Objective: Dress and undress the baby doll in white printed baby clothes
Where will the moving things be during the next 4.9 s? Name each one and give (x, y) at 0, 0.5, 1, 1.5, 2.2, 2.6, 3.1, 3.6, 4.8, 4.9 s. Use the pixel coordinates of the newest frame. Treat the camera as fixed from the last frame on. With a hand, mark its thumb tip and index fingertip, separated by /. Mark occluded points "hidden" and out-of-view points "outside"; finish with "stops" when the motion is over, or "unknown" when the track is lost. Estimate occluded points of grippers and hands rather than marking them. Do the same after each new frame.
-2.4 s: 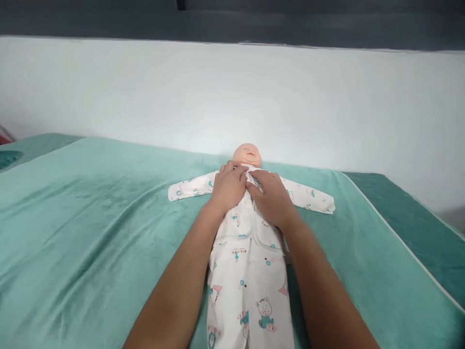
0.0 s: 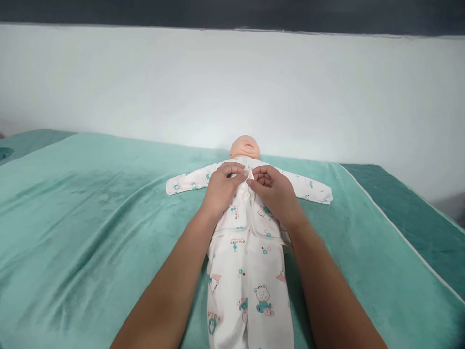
left hand: (247, 172)/(248, 175) (249, 172)/(251, 178) (246, 179)/(249, 183) (243, 177)/(247, 169) (247, 178)/(249, 178) (246, 177)/(249, 179) (242, 176)/(251, 173) (239, 175)/(253, 172) (236, 178)/(253, 178) (235, 178)/(252, 177)
right hand: (249, 179)/(251, 176) (248, 182)/(249, 178) (248, 185)/(246, 177) (252, 181)/(251, 177) (260, 180)/(253, 179) (261, 181)/(254, 181) (261, 184)/(251, 184) (266, 181)/(257, 180) (263, 186)/(248, 182) (267, 184)/(252, 181)

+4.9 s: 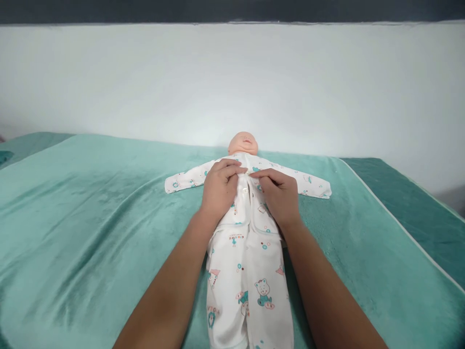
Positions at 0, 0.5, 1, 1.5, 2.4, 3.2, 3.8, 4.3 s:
left hand: (232, 174)/(250, 173) (227, 175)/(241, 175) (244, 193)/(244, 195) (246, 192)/(243, 194) (251, 188)/(247, 193) (253, 190)/(246, 191) (254, 189)/(250, 189) (252, 188)/(248, 185)
right hand: (264, 179)/(250, 176) (264, 176)/(261, 180) (248, 200)/(256, 203) (258, 203)/(260, 209) (253, 188)/(259, 200) (253, 181)/(258, 192) (251, 181)/(256, 193) (250, 184)/(258, 191)

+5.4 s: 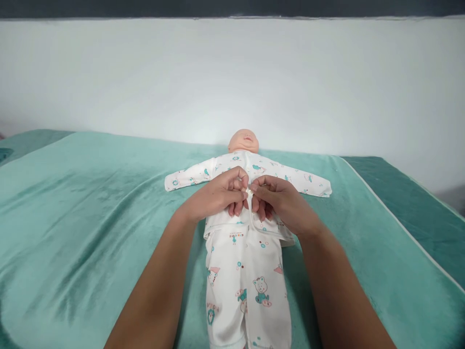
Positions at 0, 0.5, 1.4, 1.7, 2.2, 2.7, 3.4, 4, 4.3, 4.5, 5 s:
left hand: (244, 196)/(245, 189) (244, 195)/(250, 188) (246, 181)/(244, 193) (251, 185)/(243, 194) (248, 192)/(248, 192) (245, 187)/(243, 193) (242, 189)/(243, 192) (247, 190)/(245, 191) (239, 172)/(241, 172) (235, 168)/(245, 165) (242, 162)/(250, 152)
right hand: (250, 183)/(255, 193) (251, 188)/(255, 194) (251, 184)/(258, 191) (260, 174)/(264, 180) (262, 174)/(264, 182) (258, 177)/(259, 185) (258, 179)/(257, 191) (258, 177)/(258, 192) (268, 173)/(262, 178) (261, 176)/(254, 174) (255, 175)/(247, 179)

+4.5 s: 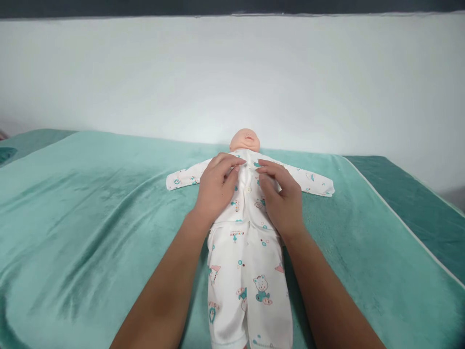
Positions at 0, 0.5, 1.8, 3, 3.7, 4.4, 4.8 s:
left hand: (237, 167)/(247, 164) (243, 162)/(251, 151) (243, 160)/(249, 152) (243, 160)/(250, 152) (240, 163)/(255, 164) (235, 168)/(251, 167) (240, 163)/(249, 152)
right hand: (263, 176)/(256, 173) (257, 174)/(249, 178) (247, 160)/(242, 159) (254, 159)/(244, 155) (263, 158)/(255, 158) (254, 157)/(248, 153) (253, 153)/(251, 154)

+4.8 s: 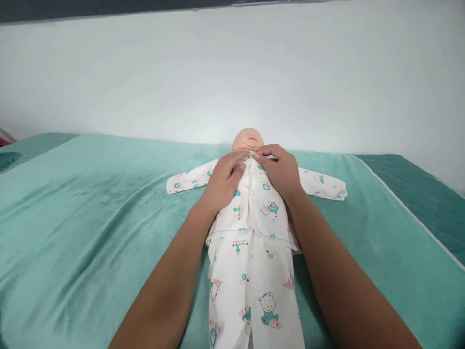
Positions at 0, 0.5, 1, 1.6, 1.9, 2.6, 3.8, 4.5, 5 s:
left hand: (243, 166)/(252, 154) (242, 166)/(258, 155) (235, 168)/(252, 161) (182, 187)/(177, 175) (179, 186)/(169, 172) (164, 174)/(159, 167) (192, 272)/(195, 255) outside outside
right hand: (257, 155)/(255, 156) (259, 162)/(257, 163) (275, 169)/(267, 167) (334, 196)/(330, 186) (336, 184)/(338, 178) (337, 187)/(335, 174) (300, 303)/(295, 276) outside outside

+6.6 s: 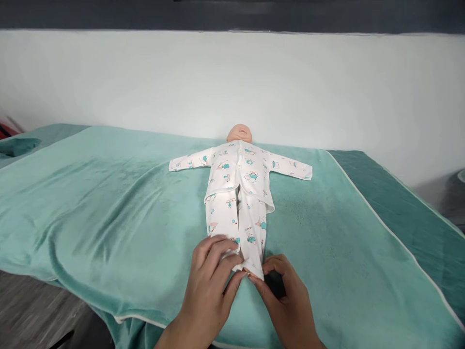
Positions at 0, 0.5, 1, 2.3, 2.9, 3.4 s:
left hand: (237, 267)/(244, 260) (235, 273)/(245, 271) (214, 278)/(219, 259) (222, 202)/(229, 196) (206, 193)/(213, 193) (206, 192)/(208, 202)
right hand: (255, 271)/(263, 273) (260, 272)/(264, 278) (256, 278)/(262, 274) (246, 202)/(236, 193) (278, 191)/(271, 196) (267, 191)/(267, 200)

